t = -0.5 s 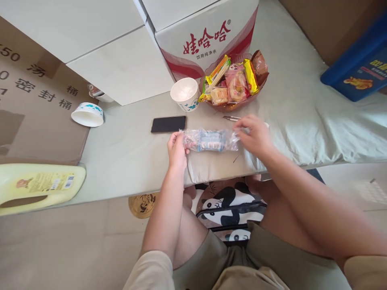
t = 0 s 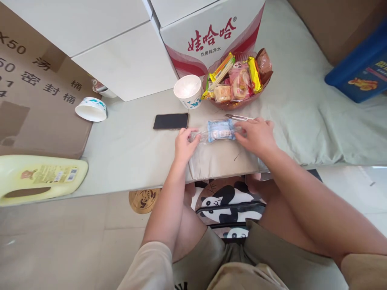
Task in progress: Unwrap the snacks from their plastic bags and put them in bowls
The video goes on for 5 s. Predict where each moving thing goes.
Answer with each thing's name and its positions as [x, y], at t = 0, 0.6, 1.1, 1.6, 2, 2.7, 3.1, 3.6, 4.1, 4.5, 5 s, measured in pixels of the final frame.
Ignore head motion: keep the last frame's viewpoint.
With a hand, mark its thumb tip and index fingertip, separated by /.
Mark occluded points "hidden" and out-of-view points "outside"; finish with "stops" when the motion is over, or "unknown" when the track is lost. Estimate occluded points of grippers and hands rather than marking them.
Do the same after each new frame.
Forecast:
light blue wrapped cake: [221, 130] [209, 145] [212, 157] [260, 98] [245, 69] [249, 76] stops
clear plastic bag: [215, 133] [212, 147] [207, 169] [214, 161] [214, 156] [208, 156] [202, 157] [210, 154] stops
left hand: [199, 135]/[197, 130] [189, 151]/[189, 152] [200, 149]/[198, 151] [190, 136]/[190, 138] [190, 135]/[190, 139] [183, 146]/[184, 136] [164, 138]/[158, 130] [212, 164]/[207, 146] [202, 165]/[202, 150] [184, 150]/[187, 151] [180, 135]/[178, 139]
right hand: [235, 131]/[234, 125] [231, 156]/[224, 160] [218, 161]/[200, 147] [253, 104]/[268, 74] [234, 76]/[244, 66] [224, 146]/[216, 139] [228, 145]/[221, 130] [226, 159]/[212, 147] [228, 156]/[223, 141] [233, 144]/[233, 146] [236, 158]/[233, 138]

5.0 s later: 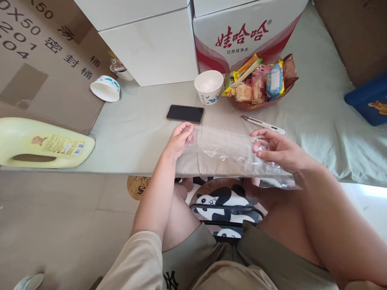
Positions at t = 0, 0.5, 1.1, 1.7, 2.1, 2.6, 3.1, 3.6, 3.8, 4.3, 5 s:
clear plastic bag: [225, 151] [227, 132] [226, 135] [254, 190] [225, 163] [227, 153] [222, 143] [224, 154] [221, 150] [226, 148] [225, 137]
left hand: [195, 126]/[192, 129] [194, 121]/[191, 125] [191, 131]/[189, 121] [207, 142]/[210, 133] [192, 117]/[200, 127] [221, 140]/[215, 127] [218, 145]/[218, 134] [216, 135]/[211, 142] [209, 125]/[205, 133] [211, 135]/[209, 137] [230, 147]/[224, 135]
right hand: [252, 155]/[250, 136] [260, 131]/[261, 122] [260, 136]/[265, 121] [235, 155]/[223, 153] [223, 143]/[226, 145] [230, 135]/[232, 128] [231, 145]/[229, 129] [237, 137]/[237, 140] [228, 145]/[228, 140] [243, 133]/[238, 138] [226, 142]/[225, 144]

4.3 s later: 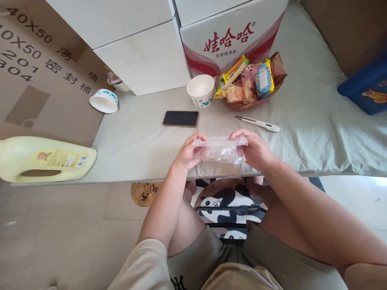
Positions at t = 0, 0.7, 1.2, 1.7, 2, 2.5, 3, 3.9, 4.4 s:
light blue wrapped cake: [264, 80] [264, 80] [264, 80] [264, 80] [264, 80] [264, 80] [264, 80] [324, 82] [339, 102]
clear plastic bag: [221, 150] [219, 139] [219, 145] [212, 140] [194, 118] hidden hidden hidden hidden
paper bowl with teal leaf print: [201, 91] [201, 91] [201, 91] [201, 91] [201, 91] [203, 86] [202, 86] [208, 87] [305, 30]
brown bowl of snacks: [251, 83] [251, 83] [251, 83] [251, 83] [251, 83] [251, 83] [251, 83] [297, 85] [323, 93]
left hand: [205, 139]/[203, 141] [224, 149]/[219, 137] [220, 145]/[216, 139] [209, 131]/[206, 136] [194, 120]/[183, 117] [215, 98]/[215, 97] [188, 84]/[190, 82] [199, 103]/[198, 96] [276, 52]/[273, 51]
right hand: [235, 134]/[232, 139] [220, 144]/[219, 146] [220, 144]/[221, 142] [222, 143]/[212, 143] [220, 142]/[212, 135] [215, 147]/[207, 147] [224, 124]/[214, 123] [287, 117]/[279, 118] [295, 127]/[288, 127]

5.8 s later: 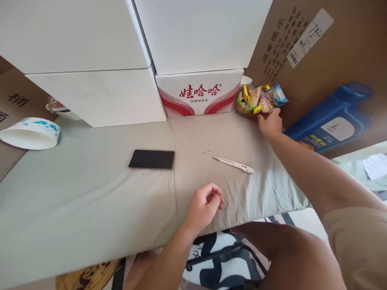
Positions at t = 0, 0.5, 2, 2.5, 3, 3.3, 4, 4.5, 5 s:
paper bowl with teal leaf print: [31, 134] [31, 134] [23, 146] [40, 166] [57, 186] [95, 184] [166, 55] [210, 119] [194, 134]
white rectangular bowl: hidden hidden [50, 121] [43, 141] [36, 162] [69, 162] [129, 75] [232, 138] [216, 131]
bunch of bagged snacks: hidden hidden [27, 107] [44, 128] [58, 146] [98, 147] [145, 136] stops
right hand: [259, 116]/[268, 112] [231, 111]/[234, 106] [20, 149]/outside unknown

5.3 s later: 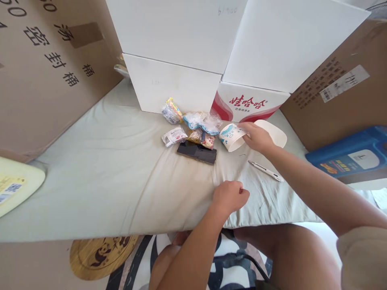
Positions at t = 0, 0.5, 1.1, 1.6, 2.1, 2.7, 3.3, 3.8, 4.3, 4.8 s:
paper bowl with teal leaf print: [233, 137] [236, 123] stops
white rectangular bowl: [272, 134] [269, 135] [258, 137] stops
paper cup with blue print: hidden hidden hidden [185, 48] [185, 48] [185, 48] hidden hidden [173, 243] [119, 174]
left hand: [242, 194]/[242, 201] [261, 196]/[260, 203] [273, 191]/[271, 198] [232, 172]/[229, 179] [217, 135]/[211, 122] [129, 220]/[122, 201] unknown
right hand: [244, 136]/[239, 128] [271, 146]/[267, 140] [278, 162]/[273, 153] [246, 183]/[234, 178] [250, 182]/[239, 177] [247, 195]/[236, 192] [249, 200]/[243, 200] [240, 198]/[237, 200] [240, 198]/[235, 201] [240, 199]/[234, 202]

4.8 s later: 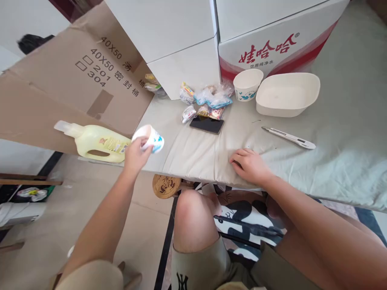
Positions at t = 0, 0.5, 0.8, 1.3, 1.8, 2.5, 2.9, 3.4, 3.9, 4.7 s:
white utility knife: [290, 138] [290, 138] [290, 138] [290, 138] [290, 138] [286, 134] [269, 132] [251, 140] [273, 129] [274, 126]
paper cup with blue print: [149, 139] [153, 113] stops
blue snack packet in clear bag: [220, 100] [223, 98] [221, 92] [239, 125] [247, 130] [218, 130] [231, 134] [237, 131] [246, 139] [241, 144]
left hand: [151, 146]/[148, 140] [219, 107]/[218, 97] [216, 96]/[216, 97] [238, 124]/[238, 120] [240, 129]/[243, 131] [213, 133]/[212, 130] [230, 137]/[230, 129] [239, 133]/[232, 121] [238, 134]/[228, 124] [211, 133]/[212, 136]
right hand: [234, 162]/[230, 164] [229, 159]/[228, 163] [231, 160]/[228, 163] [246, 140]/[249, 124] [256, 137]/[249, 133] [287, 138]/[288, 136] [263, 141]/[267, 135] [252, 143]/[252, 153] [280, 134]/[277, 126] [282, 141]/[275, 140]

